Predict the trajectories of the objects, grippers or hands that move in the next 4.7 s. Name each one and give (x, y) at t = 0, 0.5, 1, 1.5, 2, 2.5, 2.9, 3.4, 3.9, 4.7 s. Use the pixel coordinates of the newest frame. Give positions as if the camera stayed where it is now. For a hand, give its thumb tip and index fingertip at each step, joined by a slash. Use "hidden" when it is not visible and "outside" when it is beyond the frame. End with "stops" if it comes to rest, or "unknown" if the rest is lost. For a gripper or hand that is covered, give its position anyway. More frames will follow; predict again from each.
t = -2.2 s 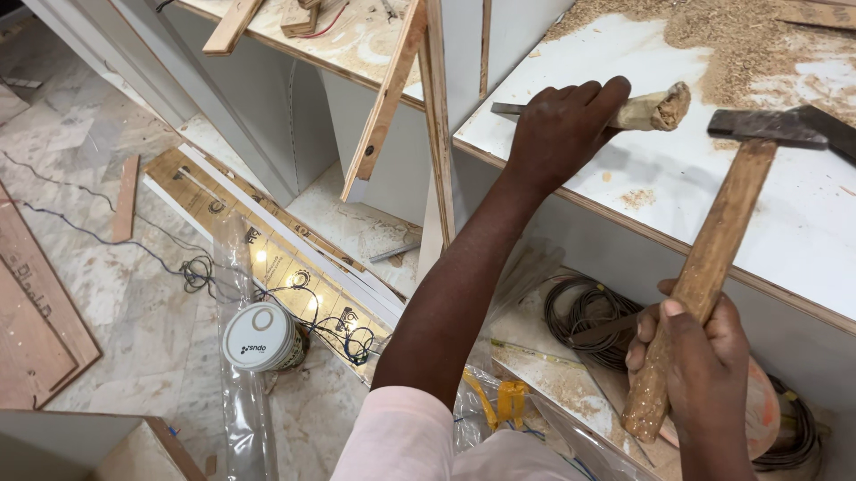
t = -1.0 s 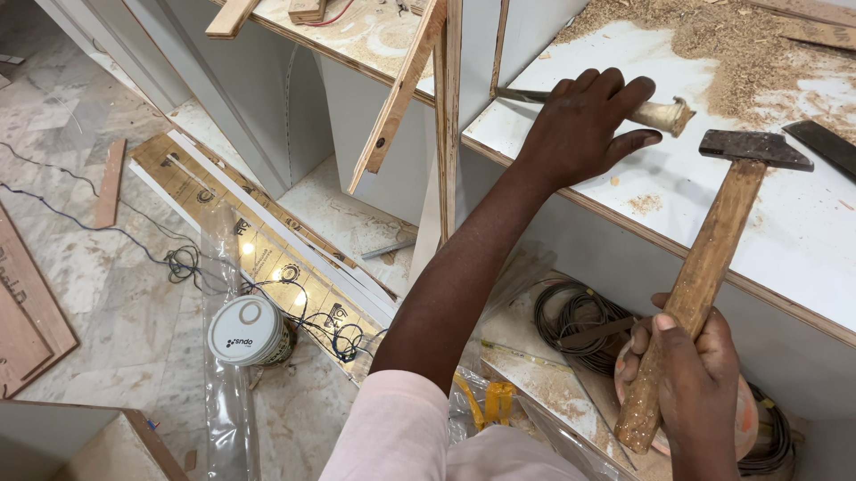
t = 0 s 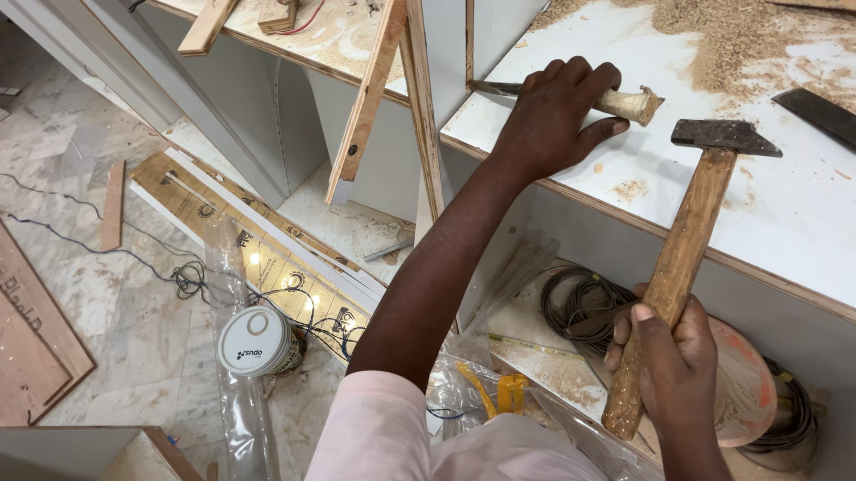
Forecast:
hammer with wooden handle: (682, 257) (673, 265) (773, 327) (626, 253) (612, 255) (827, 312) (755, 314) (713, 311) (701, 295) (783, 237)
narrow chisel with pale worn handle: (582, 98) (584, 110) (583, 114) (572, 113) (559, 104) (643, 128) (616, 80) (594, 48) (596, 63) (602, 80)
left hand: (623, 128)/(612, 89) (601, 134)/(614, 102) (576, 123)/(611, 107) (572, 120)/(605, 107) (576, 114)/(600, 102) (636, 129)/(670, 109) (628, 104)/(648, 33) (603, 93)/(613, 17) (603, 110)/(594, 52) (604, 126)/(599, 70)
right hand: (642, 306)/(638, 294) (623, 316)/(622, 299) (642, 309)/(646, 296) (600, 299)/(602, 289) (593, 309)/(582, 291) (741, 360)/(730, 345) (695, 363)/(690, 347) (670, 355)/(662, 334) (656, 345)/(651, 325) (701, 295)/(704, 274)

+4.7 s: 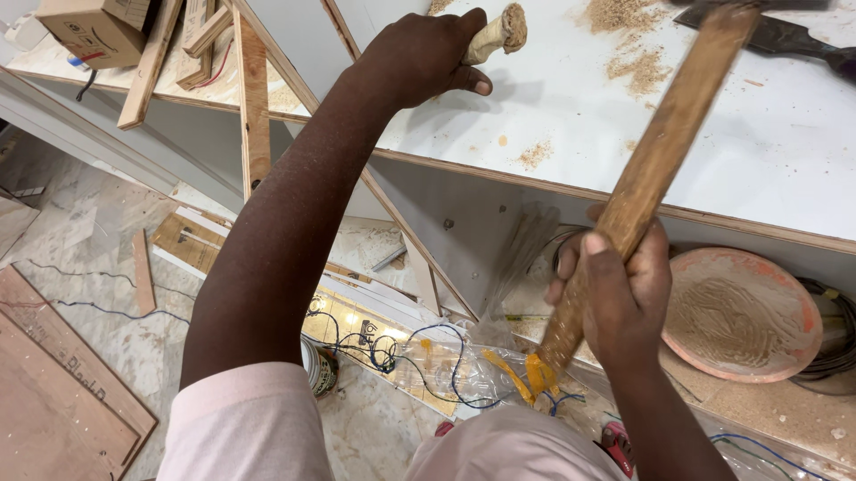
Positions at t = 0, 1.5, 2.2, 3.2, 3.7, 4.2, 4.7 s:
hammer with wooden handle: (655, 163) (599, 202) (578, 191) (609, 185) (610, 191) (588, 210) (600, 209)
narrow chisel with pale worn handle: (475, 47) hidden (432, 42) (474, 95) (466, 98) (468, 95) (469, 76)
right hand: (592, 241)/(596, 219) (573, 266)/(567, 251) (553, 256)/(549, 242) (570, 250)/(575, 228) (571, 258)/(575, 235) (558, 270)/(561, 252) (557, 270)/(561, 249)

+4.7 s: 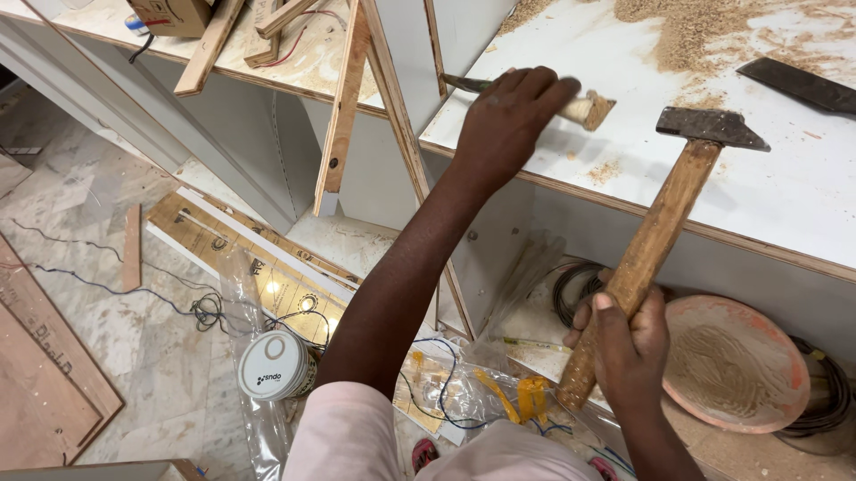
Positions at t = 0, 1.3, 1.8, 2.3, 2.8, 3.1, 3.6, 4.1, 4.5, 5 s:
hammer with wooden handle: (651, 243) (606, 247) (714, 249) (693, 242) (671, 237) (692, 238) (673, 251) (714, 299) (703, 263) (731, 288)
narrow chisel with pale worn handle: (542, 99) (539, 102) (540, 104) (545, 106) (544, 105) (542, 107) (540, 112) (546, 108) (547, 102) (560, 101)
left hand: (541, 103)/(567, 86) (538, 98)/(569, 94) (535, 104)/(561, 100) (539, 110)/(560, 99) (541, 106)/(561, 99) (537, 108)/(560, 101) (539, 114)/(561, 111) (548, 110)/(561, 111) (548, 99)/(562, 94) (577, 132)/(575, 93)
right hand: (602, 296)/(604, 276) (581, 293)/(581, 280) (607, 279)/(611, 268) (643, 288)/(637, 274) (621, 291)/(619, 275) (608, 302)/(615, 282) (594, 306)/(598, 288) (609, 296)/(617, 283) (642, 317)/(629, 297) (673, 336)/(664, 316)

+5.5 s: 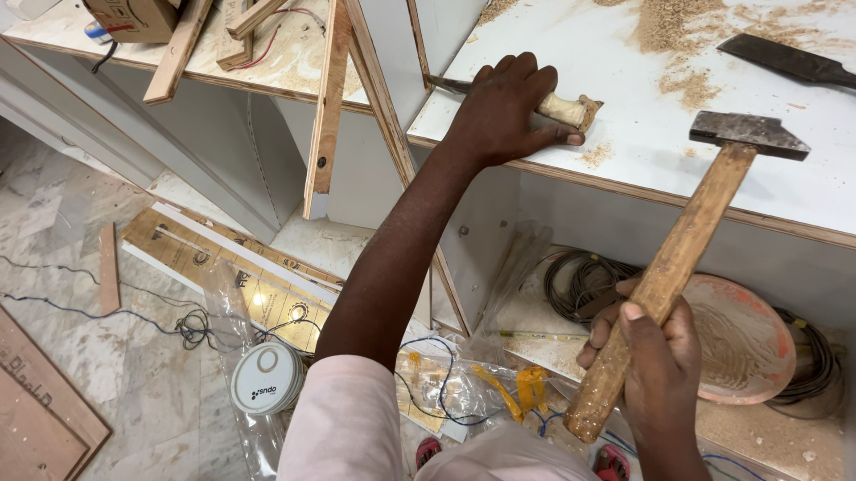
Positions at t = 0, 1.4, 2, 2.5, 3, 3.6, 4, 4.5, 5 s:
hammer with wooden handle: (675, 259) (642, 248) (600, 275) (606, 278) (617, 298) (645, 279) (670, 272) (683, 269) (579, 258)
narrow chisel with pale worn handle: (528, 100) (529, 113) (536, 121) (534, 118) (533, 101) (536, 113) (530, 113) stops
left hand: (580, 147)/(545, 92) (574, 163)/(541, 111) (560, 123)/(555, 115) (558, 118)/(552, 111) (593, 77)/(545, 113) (585, 99)/(552, 120) (577, 97)/(545, 121) (577, 93)/(549, 114) (571, 84)/(541, 115)
right hand: (634, 306)/(625, 290) (594, 288)/(591, 271) (585, 300)/(572, 296) (585, 287)/(582, 281) (608, 314)/(586, 308) (624, 297)/(610, 289) (632, 305)/(621, 288) (604, 287)/(602, 279) (573, 276)/(569, 273)

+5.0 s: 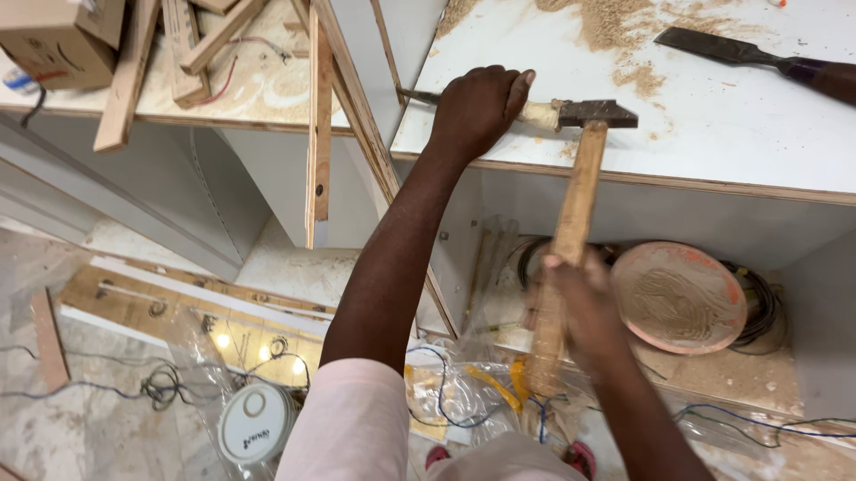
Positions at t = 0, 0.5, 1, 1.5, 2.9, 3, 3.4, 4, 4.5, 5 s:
hammer with wooden handle: (571, 234) (634, 247) (676, 229) (670, 221) (672, 227) (668, 225) (650, 218) (625, 215) (674, 204) (623, 218)
narrow chisel with pale worn handle: (491, 107) (495, 112) (491, 110) (490, 112) (490, 112) (490, 111) (495, 101) (490, 103) (543, 106) (525, 101)
left hand: (529, 77)/(503, 110) (534, 84)/(506, 116) (528, 81)/(502, 114) (522, 80)/(498, 117) (532, 82)/(503, 117) (533, 82)/(502, 117) (529, 67)/(502, 110) (525, 69)/(498, 109) (575, 121)/(547, 107) (554, 125)/(550, 92)
right hand: (570, 251)/(564, 250) (619, 266)/(603, 262) (639, 272)/(626, 259) (614, 263)/(610, 253) (645, 254)/(633, 250) (642, 257)/(631, 253) (591, 251)/(594, 245) (589, 239)/(582, 236) (650, 247)/(636, 238) (618, 266)/(597, 256)

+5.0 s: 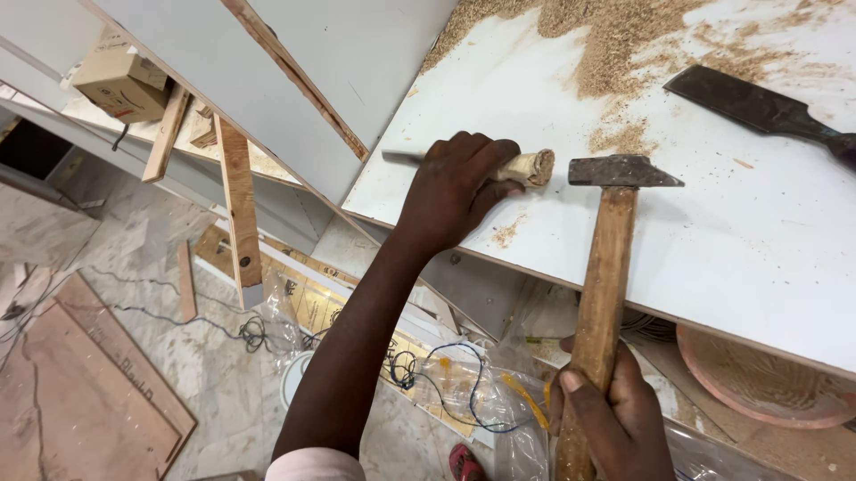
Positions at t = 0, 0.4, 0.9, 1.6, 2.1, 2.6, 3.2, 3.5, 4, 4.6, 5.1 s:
hammer with wooden handle: (601, 310) (570, 317) (575, 317) (564, 281) (587, 286) (634, 296) (617, 296) (636, 294) (657, 270) (573, 301) (558, 286)
narrow chisel with pale worn handle: (481, 164) (468, 151) (460, 147) (459, 142) (456, 146) stops
left hand: (518, 192)/(513, 154) (510, 172)/(514, 133) (498, 162)/(497, 123) (501, 155)/(488, 134) (497, 163)/(485, 138) (502, 176)/(507, 144) (497, 163)/(495, 133) (494, 164)/(493, 134) (493, 164)/(490, 137) (495, 180)/(502, 151) (489, 168)/(493, 137)
right hand: (570, 374)/(564, 347) (550, 380)/(543, 351) (556, 379)/(547, 355) (547, 309)/(546, 301) (557, 317)/(546, 302) (598, 345)/(588, 324) (587, 348)/(573, 322) (600, 348)/(589, 321) (582, 329)/(572, 315) (548, 349)/(538, 326) (537, 336)/(524, 313)

